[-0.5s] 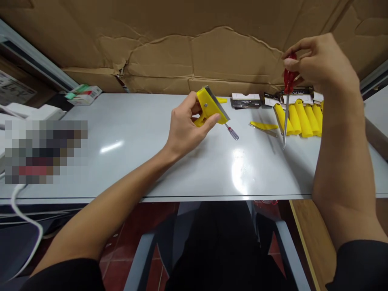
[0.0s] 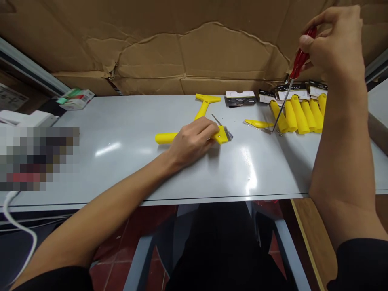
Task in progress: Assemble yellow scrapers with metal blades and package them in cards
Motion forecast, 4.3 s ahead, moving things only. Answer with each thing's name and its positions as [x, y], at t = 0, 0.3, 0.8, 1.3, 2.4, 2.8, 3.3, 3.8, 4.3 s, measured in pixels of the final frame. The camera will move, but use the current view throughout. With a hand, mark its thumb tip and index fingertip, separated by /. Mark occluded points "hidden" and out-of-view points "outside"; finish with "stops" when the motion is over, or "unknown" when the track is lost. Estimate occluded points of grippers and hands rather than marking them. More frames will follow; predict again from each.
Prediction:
long red-handled screwdriver: [276, 87] [270, 82] [260, 71] [263, 69] [267, 63] [266, 64] [268, 60] stops
left hand: [213, 131]/[218, 134] [219, 145]/[222, 148] [221, 147]/[218, 151] [221, 144]/[218, 148] [217, 139]/[225, 138] [218, 140]/[235, 137] [218, 137]/[238, 134] [217, 134]/[231, 130] [216, 135]/[230, 128]

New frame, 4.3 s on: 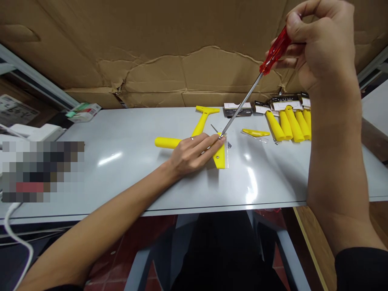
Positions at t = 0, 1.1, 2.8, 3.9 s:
long red-handled screwdriver: [260, 76] [258, 76] [261, 69] [249, 76]
left hand: [214, 145]/[227, 139] [214, 145]/[229, 138] [212, 146]/[217, 150] [214, 144]/[217, 149]
right hand: [288, 25]/[292, 15] [287, 27]/[290, 18] [286, 8]/outside [274, 9]/[284, 7]

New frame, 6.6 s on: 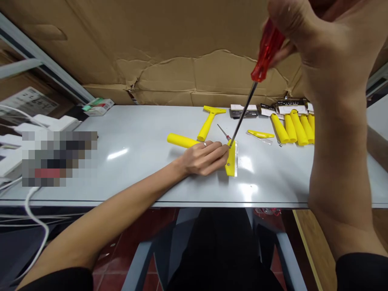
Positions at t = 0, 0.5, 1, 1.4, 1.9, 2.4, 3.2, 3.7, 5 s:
yellow scraper with metal blade: [202, 150] [202, 147] [202, 141] [196, 128] [200, 143] [200, 141] [196, 144] [196, 147] [198, 148]
long red-handled screwdriver: [256, 81] [262, 114] [267, 135] [269, 146] [250, 173] [249, 172] [317, 165] [311, 182] [314, 190]
left hand: [225, 155]/[225, 158] [222, 149]/[226, 154] [219, 137]/[228, 134] [218, 128]/[217, 125] [226, 137]/[222, 132] [225, 142]/[222, 131] [219, 142]/[218, 133] [220, 146]/[218, 138] [220, 149]/[214, 143]

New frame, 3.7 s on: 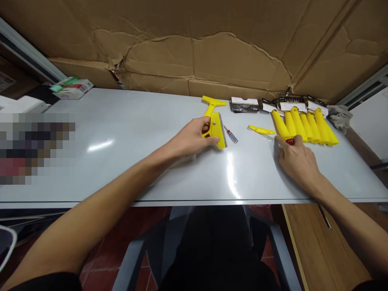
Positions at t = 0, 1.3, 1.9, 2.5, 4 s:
yellow scraper with metal blade: [196, 142] [198, 144] [198, 144] [196, 141] [188, 131]
long red-handled screwdriver: [308, 179] [310, 188] [310, 189] [302, 178] [257, 166]
small metal screw: hidden hidden hidden [271, 143] [216, 182]
left hand: [223, 142]/[219, 133] [221, 145]/[215, 139] [221, 144]/[216, 139] [220, 144]/[213, 137] [206, 119]/[205, 109]
right hand: [283, 149]/[277, 138] [286, 151]/[279, 139] [284, 152]/[280, 142] [274, 144]/[272, 142] [219, 166]/[219, 162]

